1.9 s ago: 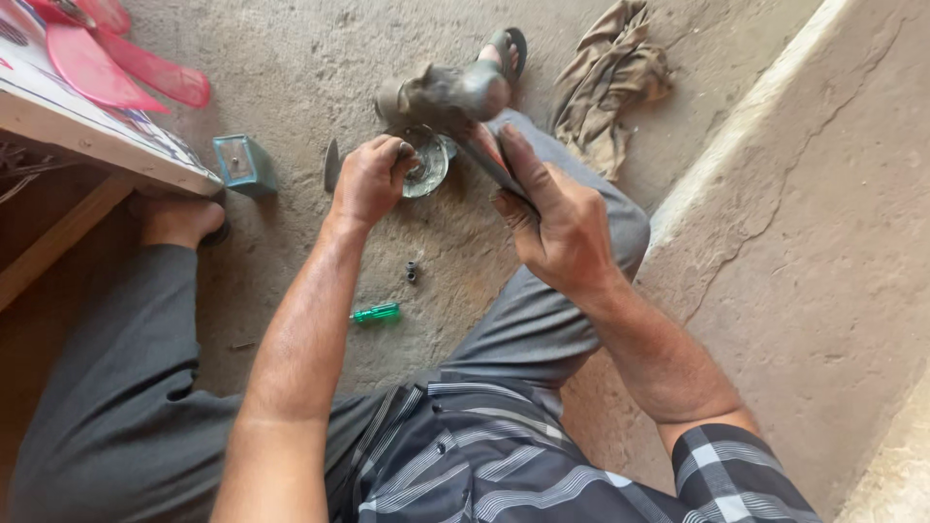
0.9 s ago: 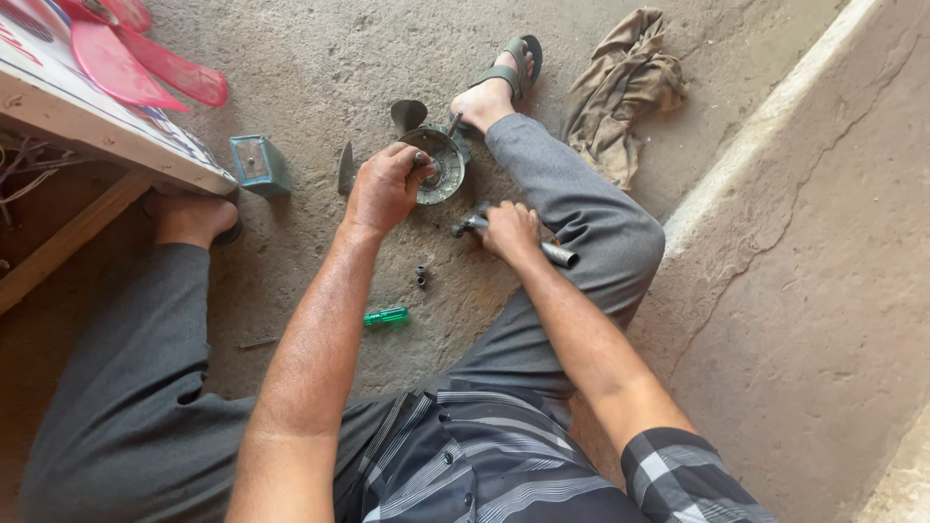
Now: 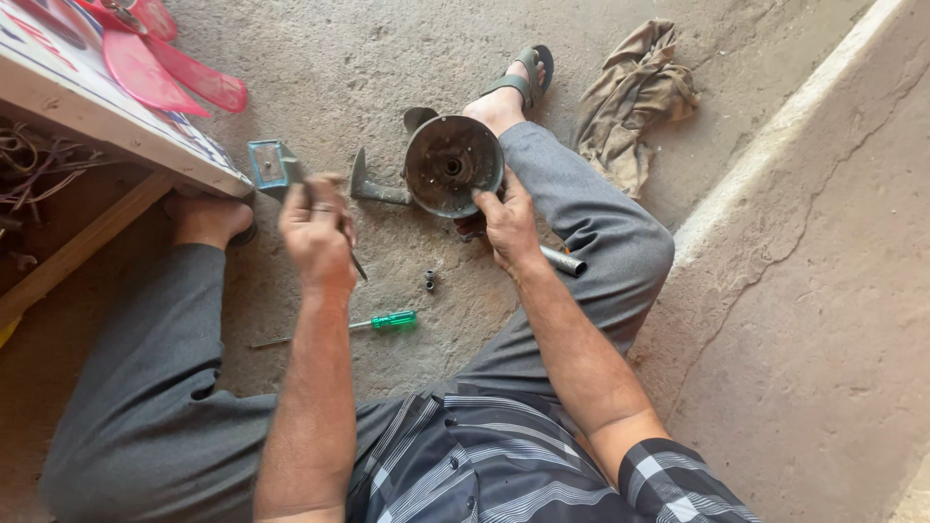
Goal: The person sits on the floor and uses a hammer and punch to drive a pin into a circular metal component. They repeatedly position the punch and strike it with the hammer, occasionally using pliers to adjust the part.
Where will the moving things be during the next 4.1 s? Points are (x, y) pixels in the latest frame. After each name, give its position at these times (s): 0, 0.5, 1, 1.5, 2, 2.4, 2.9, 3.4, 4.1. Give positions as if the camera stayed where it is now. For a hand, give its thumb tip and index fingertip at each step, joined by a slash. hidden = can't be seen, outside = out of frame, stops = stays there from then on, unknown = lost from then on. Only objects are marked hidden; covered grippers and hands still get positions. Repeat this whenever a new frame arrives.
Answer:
thin metal punch: (343, 247) (396, 265) (434, 238) (452, 246) (421, 245) (393, 255) (331, 228) (311, 304) (367, 325)
round metal motor cover: (453, 167) (437, 192) (480, 216) (462, 218) (444, 222) (437, 234) (439, 240) (412, 270) (369, 278)
left hand: (322, 183)/(341, 184) (386, 215)/(402, 211) (457, 252)/(461, 244) (450, 258)/(447, 241) (425, 261)/(417, 244) (421, 266)/(410, 263) (375, 251)/(348, 225) (409, 302)/(386, 277) (389, 280)/(381, 272)
right hand: (476, 189)/(475, 160) (464, 211)/(455, 194) (457, 218)/(432, 204) (445, 226)/(424, 209) (426, 245)/(416, 238) (420, 263)/(389, 233) (424, 248)/(407, 237) (415, 234)/(403, 251) (799, 236)/(802, 228)

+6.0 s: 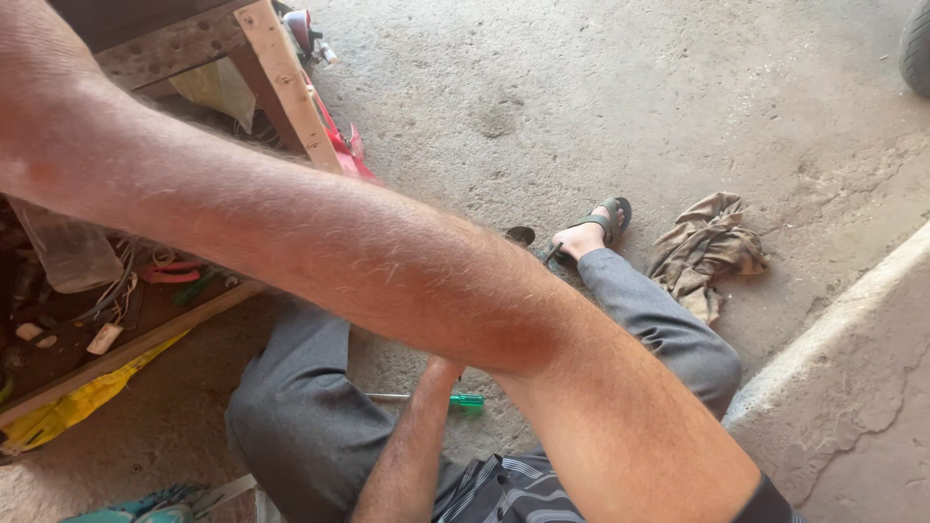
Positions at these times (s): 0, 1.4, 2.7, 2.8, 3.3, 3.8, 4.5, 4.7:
thin metal punch: hidden (425, 291) (407, 283) (416, 280) (458, 319) (487, 310) (500, 276) (487, 287)
round metal motor cover: hidden (463, 287) (462, 291) (455, 284) (498, 284) (546, 286) (570, 280) (568, 279)
dark-handled pliers: hidden (525, 285) (542, 292) (527, 324) (532, 347) (537, 340) stops
left hand: (473, 312)/(469, 292) (450, 287)/(459, 293) (425, 274)/(444, 274) (434, 269)/(449, 272) (495, 318)/(498, 313) (503, 304)/(499, 298) (521, 275)/(521, 264) (508, 291)/(507, 283)
right hand: outside/(2, 44) (550, 317)/(550, 293) (549, 317)/(563, 315) (532, 344)/(543, 339) (534, 302)/(527, 317) (563, 295)/(561, 288) (583, 294)/(583, 287) (583, 294)/(583, 287)

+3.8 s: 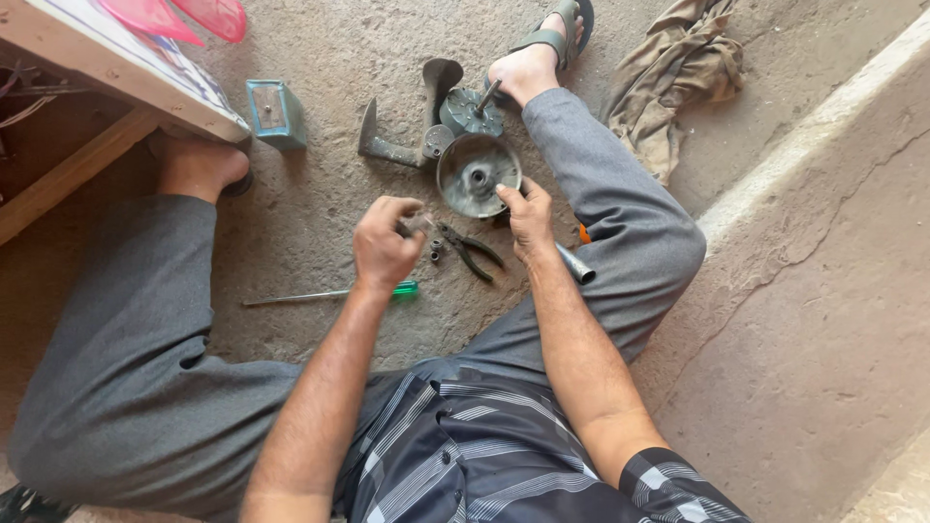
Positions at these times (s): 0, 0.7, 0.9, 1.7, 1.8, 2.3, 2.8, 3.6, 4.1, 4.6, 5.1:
thin metal punch: (404, 227) (416, 171) (402, 187) (426, 152) (430, 154) (381, 125) (407, 133) (424, 134) (429, 131) stops
round metal motor cover: (478, 176) (507, 162) (505, 162) (500, 157) (497, 153) (477, 152) (480, 151) (468, 151) stops
left hand: (423, 216)/(418, 208) (444, 166)/(442, 150) (430, 189)/(427, 178) (442, 159)/(439, 146) (446, 161)/(441, 147) (401, 124)/(406, 118) (427, 139)/(423, 117) (440, 140)/(440, 124) (445, 134)/(445, 121) stops
right hand: (499, 187)/(496, 176) (524, 181)/(525, 169) (524, 181)/(524, 168) (516, 175)/(518, 167) (514, 174)/(514, 164) (500, 167)/(492, 160) (504, 164)/(495, 159) (490, 164)/(482, 158) (490, 165)/(482, 161) (488, 164)/(481, 161) (507, 161)/(511, 155)

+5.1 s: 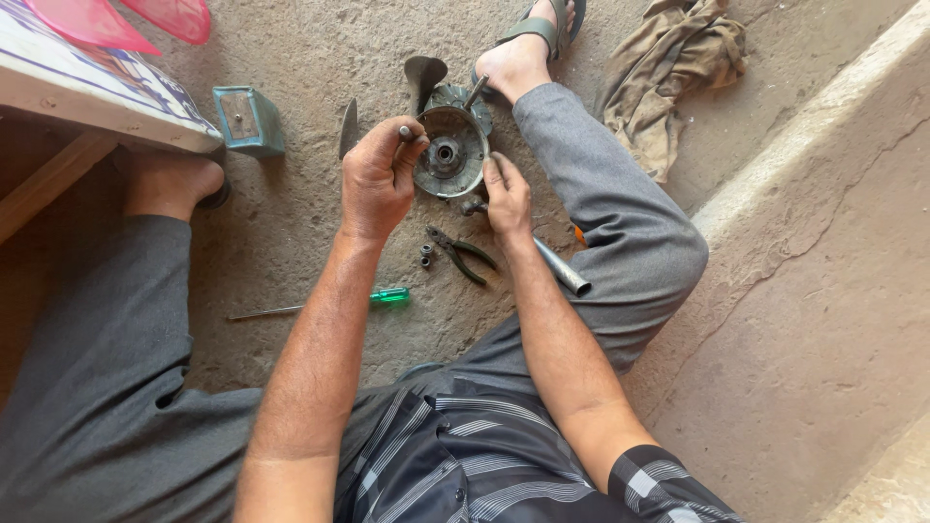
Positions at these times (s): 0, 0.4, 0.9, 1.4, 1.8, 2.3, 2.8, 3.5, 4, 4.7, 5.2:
ball-peen hammer with steel handle: (545, 256) (545, 256) (545, 256) (545, 256) (545, 256) (545, 256) (545, 256) (545, 256) (498, 240) (500, 271) (546, 296)
thin metal punch: (408, 137) (412, 110) (388, 100) (374, 142) (375, 138) (372, 138) (381, 130) (394, 124) (408, 126) (422, 129) (421, 126)
round metal motor cover: (448, 151) (445, 144) (487, 128) (453, 146) (454, 148) (444, 151) (437, 149) (435, 147) (431, 154) stops
left hand: (422, 137)/(419, 127) (424, 129)/(413, 121) (415, 115)/(410, 101) (385, 139)/(379, 126) (388, 135)/(385, 127) (385, 135)/(379, 126) (400, 134)/(396, 123) (411, 130)/(407, 117) (423, 131)/(417, 120) (430, 137)/(429, 128) (430, 135)/(427, 123)
right hand: (489, 159)/(494, 151) (466, 178)/(467, 169) (508, 157)/(493, 174) (481, 172)/(473, 173) (486, 172)/(479, 175) (476, 172)/(470, 173) (470, 171)/(462, 172) (467, 166)/(456, 163) (501, 234)/(500, 199) (521, 218)/(550, 136) (539, 215)/(581, 164)

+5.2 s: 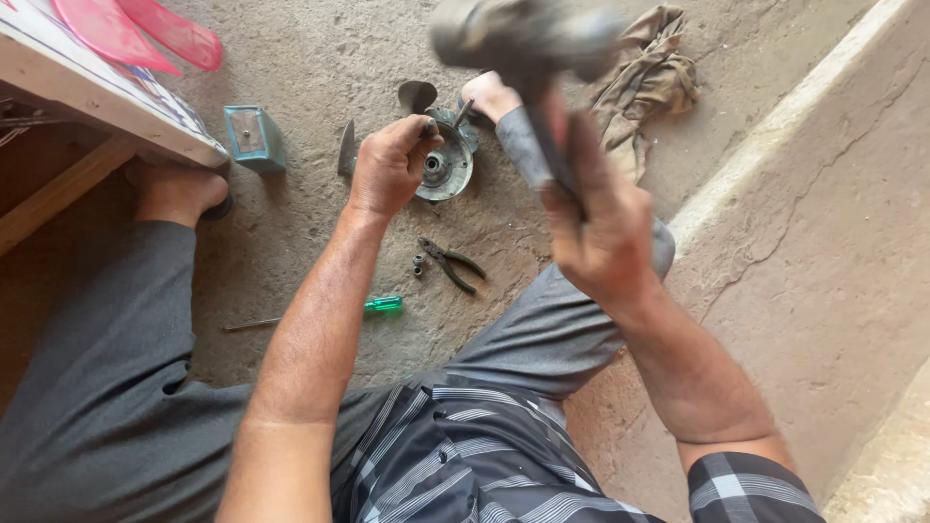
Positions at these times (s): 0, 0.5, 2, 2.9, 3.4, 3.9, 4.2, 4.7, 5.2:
ball-peen hammer with steel handle: (549, 123) (526, 124) (544, 226) (533, 235) stops
thin metal punch: (429, 131) (430, 132) (421, 147) (414, 146) (330, 164) (391, 210) (405, 219) (376, 213) (396, 200)
round metal motor cover: (436, 163) (436, 163) (436, 163) (435, 158) (451, 156) (448, 181) (451, 177) (451, 151) (471, 139)
left hand: (437, 139)/(434, 127) (438, 138)/(436, 128) (432, 157)/(425, 151) (432, 153)/(428, 144) (337, 143)/(346, 142) (415, 195)/(423, 187) (425, 225)/(418, 224) (380, 184)/(385, 181) (389, 171)/(391, 172)
right hand: (538, 188)/(573, 126) (522, 189)/(541, 121) (533, 220)/(529, 217) (447, 179)/(463, 148) (471, 180)/(476, 151) (464, 191)/(457, 167) (475, 191)/(470, 167) (475, 177)/(469, 169) (487, 168)/(481, 163)

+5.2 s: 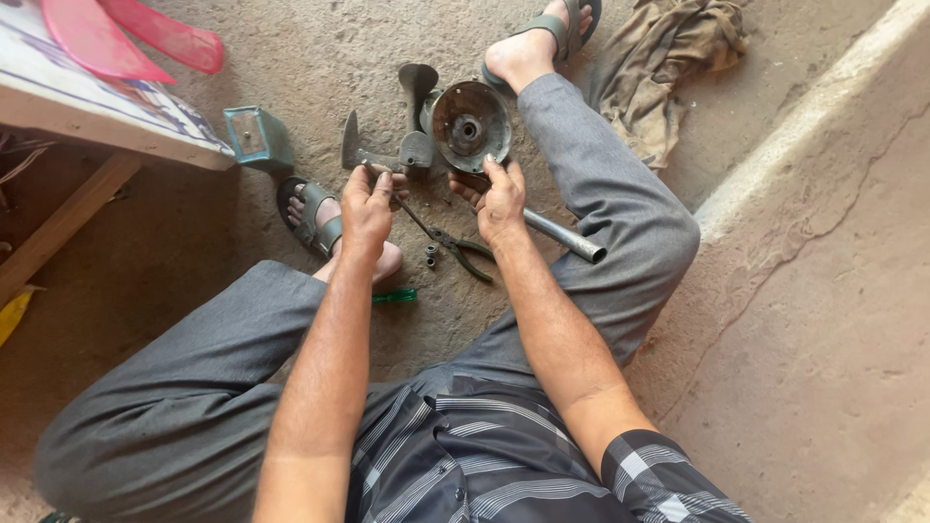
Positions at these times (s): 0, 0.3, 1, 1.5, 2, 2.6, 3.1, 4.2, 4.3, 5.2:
ball-peen hammer with steel handle: (546, 227) (546, 227) (546, 227) (546, 227) (546, 227) (546, 227) (546, 227) (536, 217) (527, 195) (462, 145)
thin metal punch: (398, 199) (409, 184) (350, 155) (357, 146) (377, 141) (378, 141) (388, 140) (400, 127) (402, 131) (398, 123)
round metal motor cover: (469, 128) (457, 130) (431, 131) (422, 131) (422, 130) (424, 130) (423, 129) (414, 142) stops
left hand: (388, 170)/(391, 171) (399, 152)/(402, 151) (356, 151)/(354, 144) (373, 144)/(371, 135) (396, 141)/(392, 129) (396, 140)/(392, 130) (405, 140)/(402, 132) (408, 128)/(404, 120) (410, 132)/(407, 124) (411, 132)/(407, 110)
right hand: (490, 156)/(486, 149) (479, 158)/(482, 147) (456, 156)/(462, 141) (448, 154)/(456, 140) (448, 154)/(457, 141) (449, 154)/(458, 141) (449, 152)/(458, 139) (516, 223)/(519, 200) (526, 221)/(520, 183) (463, 166)/(455, 89)

